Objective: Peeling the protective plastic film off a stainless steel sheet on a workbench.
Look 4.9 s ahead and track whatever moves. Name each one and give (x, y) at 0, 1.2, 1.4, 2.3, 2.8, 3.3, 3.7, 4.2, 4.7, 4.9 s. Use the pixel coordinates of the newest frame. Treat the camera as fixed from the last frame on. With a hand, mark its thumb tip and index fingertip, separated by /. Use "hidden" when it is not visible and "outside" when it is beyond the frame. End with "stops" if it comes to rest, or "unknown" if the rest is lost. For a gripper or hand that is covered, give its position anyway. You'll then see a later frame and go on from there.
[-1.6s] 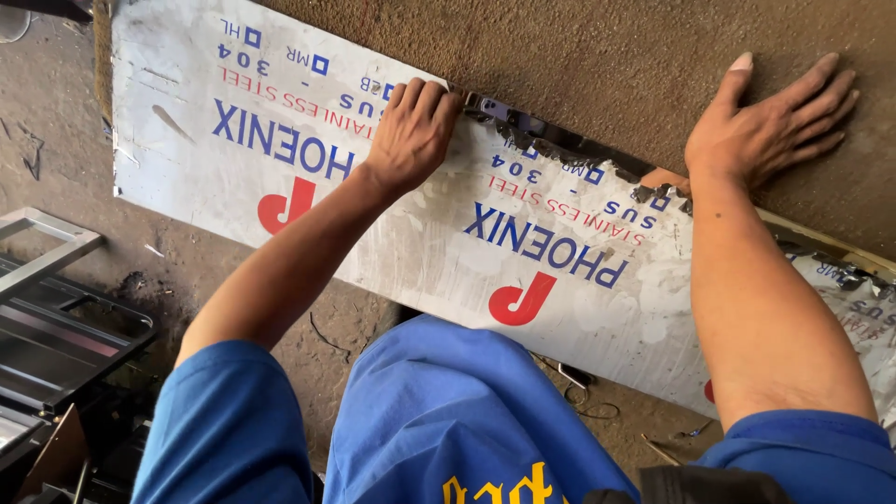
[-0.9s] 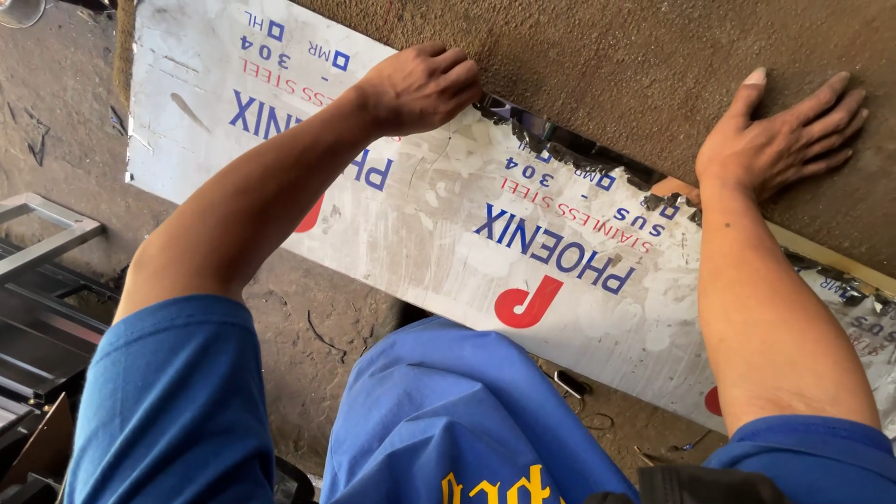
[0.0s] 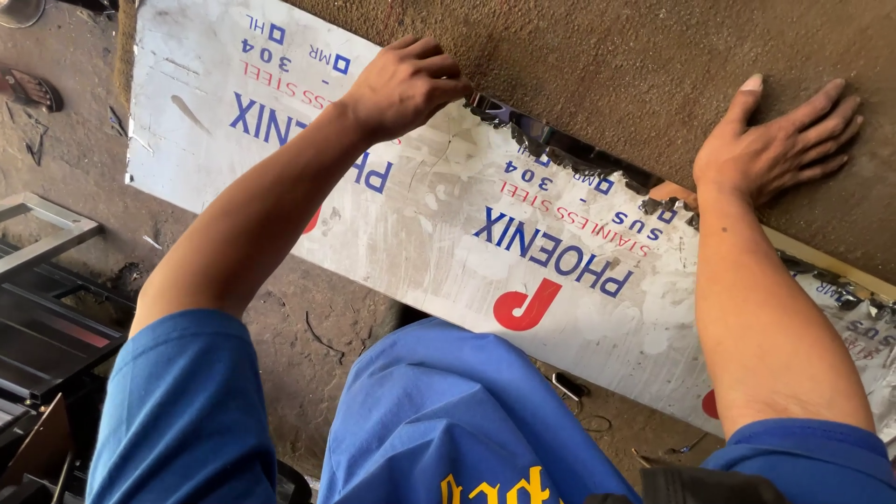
left hand: (466, 101)/(471, 89) (461, 82)/(453, 78) (439, 92)/(448, 93) (459, 99)/(430, 111) (409, 116)/(407, 105) (246, 57)/(232, 51) outside (220, 13)/outside stops
right hand: (758, 79)/(842, 84) (759, 78)/(843, 82) (760, 78)/(844, 82) (757, 80)/(842, 86) (759, 79)/(844, 85) (763, 82)/(791, 121) (558, 90)/(570, 77) (441, 95)/(445, 77) (432, 81)/(434, 72) (434, 83)/(445, 72)

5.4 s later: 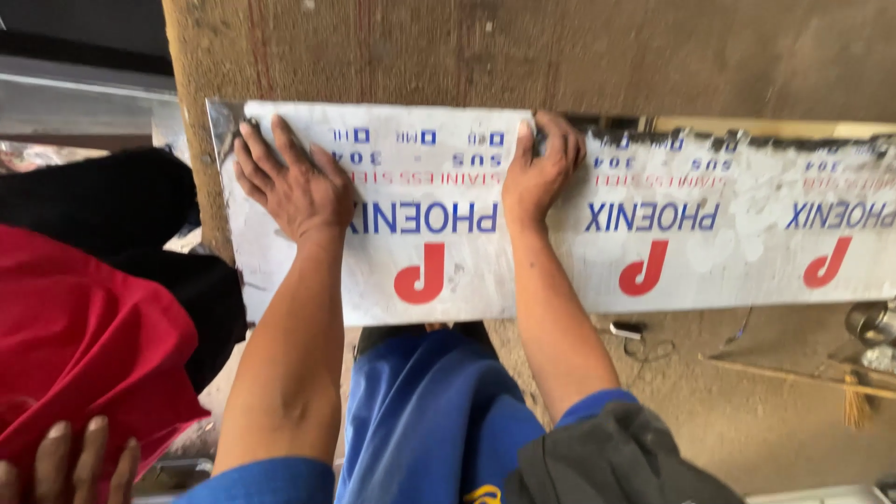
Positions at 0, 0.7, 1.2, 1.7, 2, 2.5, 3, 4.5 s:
white printed protective film on steel sheet: (571, 217) (560, 222) (567, 220) (584, 224) (538, 227) (582, 221) (574, 218) (555, 221)
right hand: (530, 126)/(537, 117) (548, 121)/(536, 124) (538, 123)/(544, 129) (524, 119)/(530, 111) (528, 119)/(530, 120) (530, 128)/(531, 108) (525, 125)/(522, 111) (537, 118)/(526, 136)

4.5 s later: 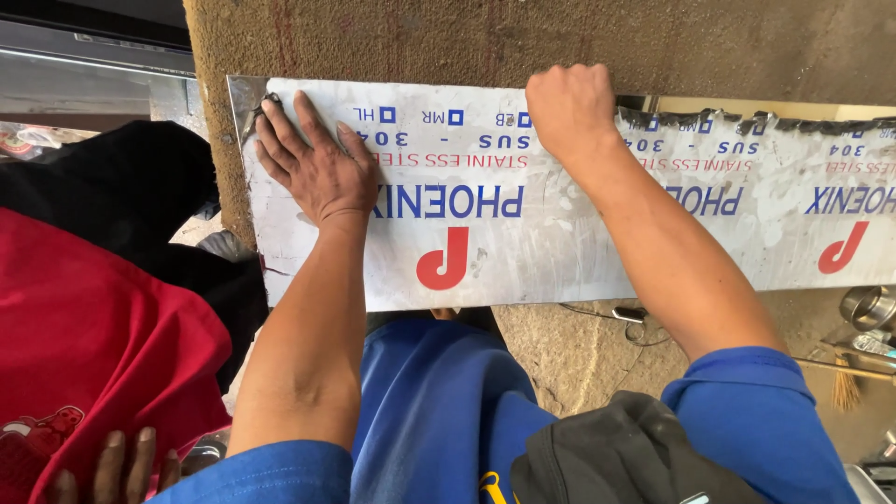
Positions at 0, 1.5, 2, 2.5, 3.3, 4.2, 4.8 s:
white printed protective film on steel sheet: (577, 204) (575, 202) (605, 199) (559, 217) (599, 200) stops
right hand: (566, 99)/(553, 117) (564, 121)/(567, 102) (533, 96)/(536, 89) (543, 93)/(540, 94) (533, 91)/(537, 90) (522, 97)/(526, 96) (523, 108)/(526, 86)

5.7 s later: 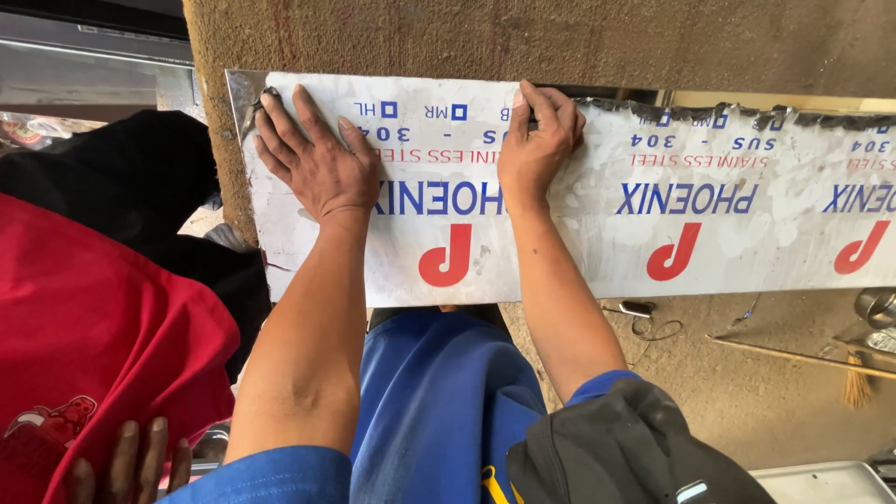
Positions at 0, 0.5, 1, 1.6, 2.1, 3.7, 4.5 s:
white printed protective film on steel sheet: (599, 199) (605, 200) (601, 201) (579, 210) (579, 201) (418, 203) (492, 193)
left hand: (347, 121)/(295, 88) (347, 121)/(296, 87) (346, 122)/(295, 89) (345, 123)/(292, 88) (347, 126)/(295, 91) outside outside
right hand: (525, 105)/(523, 84) (525, 102)/(528, 85) (520, 103)/(521, 88) (529, 92)/(530, 97) (520, 97)/(538, 98) (318, 134)/(278, 108) (479, 111)/(487, 92)

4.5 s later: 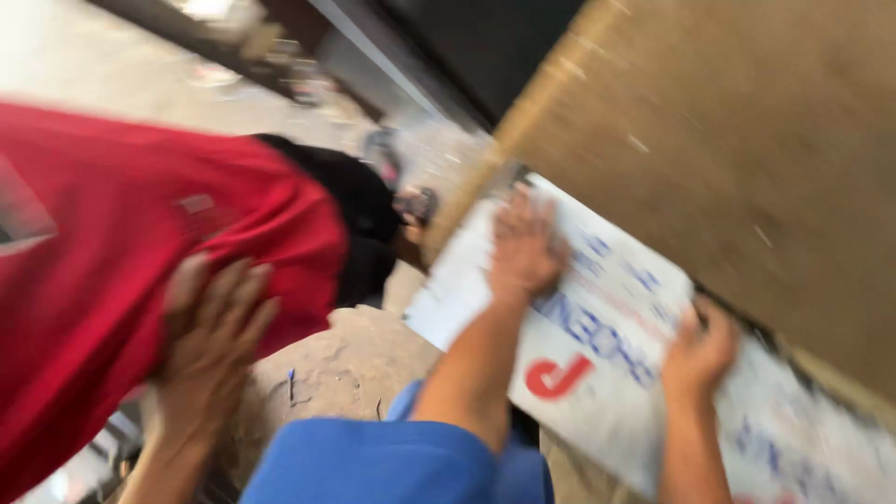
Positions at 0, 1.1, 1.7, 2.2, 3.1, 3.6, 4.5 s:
white printed protective film on steel sheet: (651, 385) (752, 461) (681, 442) (678, 443) (736, 453) (745, 458) (742, 463)
left hand: (249, 288)/(277, 244) (576, 256)/(563, 214) stops
right hand: (690, 322)/(702, 313) (701, 329)/(710, 325) (700, 313)/(697, 316) (707, 331)/(701, 320) (698, 316)/(709, 306) (706, 327)/(718, 313) (695, 316)/(697, 322)

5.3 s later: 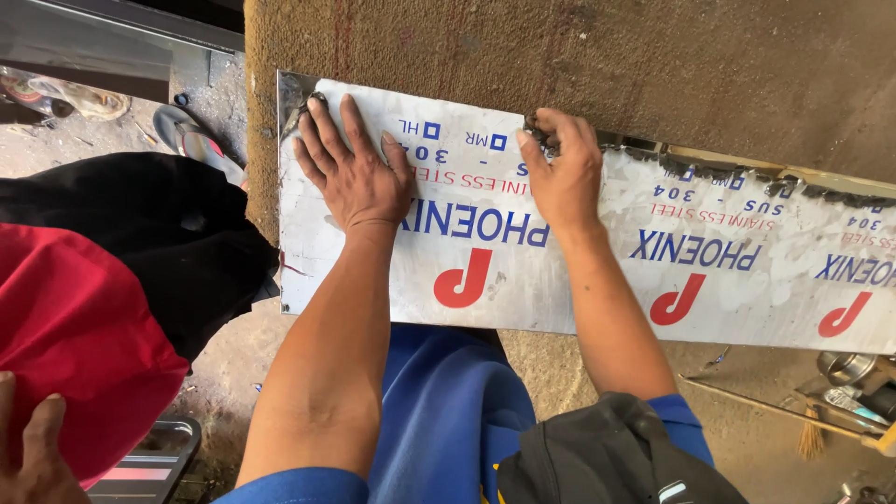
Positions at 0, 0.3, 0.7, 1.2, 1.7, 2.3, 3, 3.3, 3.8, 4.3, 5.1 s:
right hand: (525, 133)/(540, 116) (528, 122)/(529, 119) (521, 134)/(530, 134) (517, 119)/(521, 121) (500, 133)/(515, 116) (506, 133)/(512, 128) (500, 118)/(504, 117) (492, 142)/(501, 139) (491, 116)/(491, 111) (491, 115)/(493, 115) (481, 116)/(483, 115)

